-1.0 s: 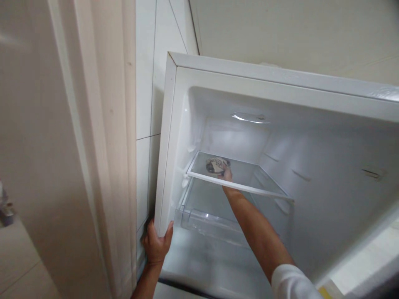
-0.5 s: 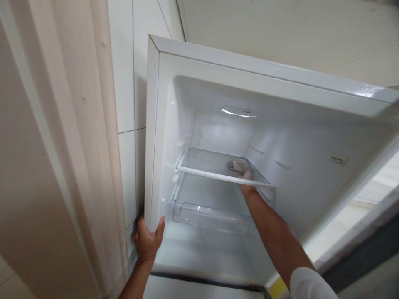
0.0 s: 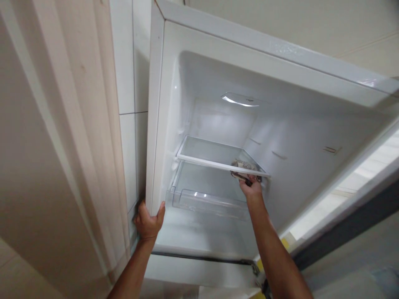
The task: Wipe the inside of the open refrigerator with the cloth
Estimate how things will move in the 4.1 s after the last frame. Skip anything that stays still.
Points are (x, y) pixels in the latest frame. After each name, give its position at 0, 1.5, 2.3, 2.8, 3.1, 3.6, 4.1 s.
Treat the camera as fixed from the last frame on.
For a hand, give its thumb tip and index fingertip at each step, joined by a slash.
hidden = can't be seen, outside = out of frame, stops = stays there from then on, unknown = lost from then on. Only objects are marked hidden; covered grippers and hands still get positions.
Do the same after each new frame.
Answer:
beige and gray patterned cloth: (244, 170) hidden (212, 182) (227, 232) (218, 265) (234, 285) (221, 256)
left hand: (162, 201)/(146, 200) (162, 201)/(146, 199) (163, 200)/(148, 197) (155, 215)/(152, 211) (164, 279)/(167, 276) outside/(244, 295) (239, 280)/(211, 237)

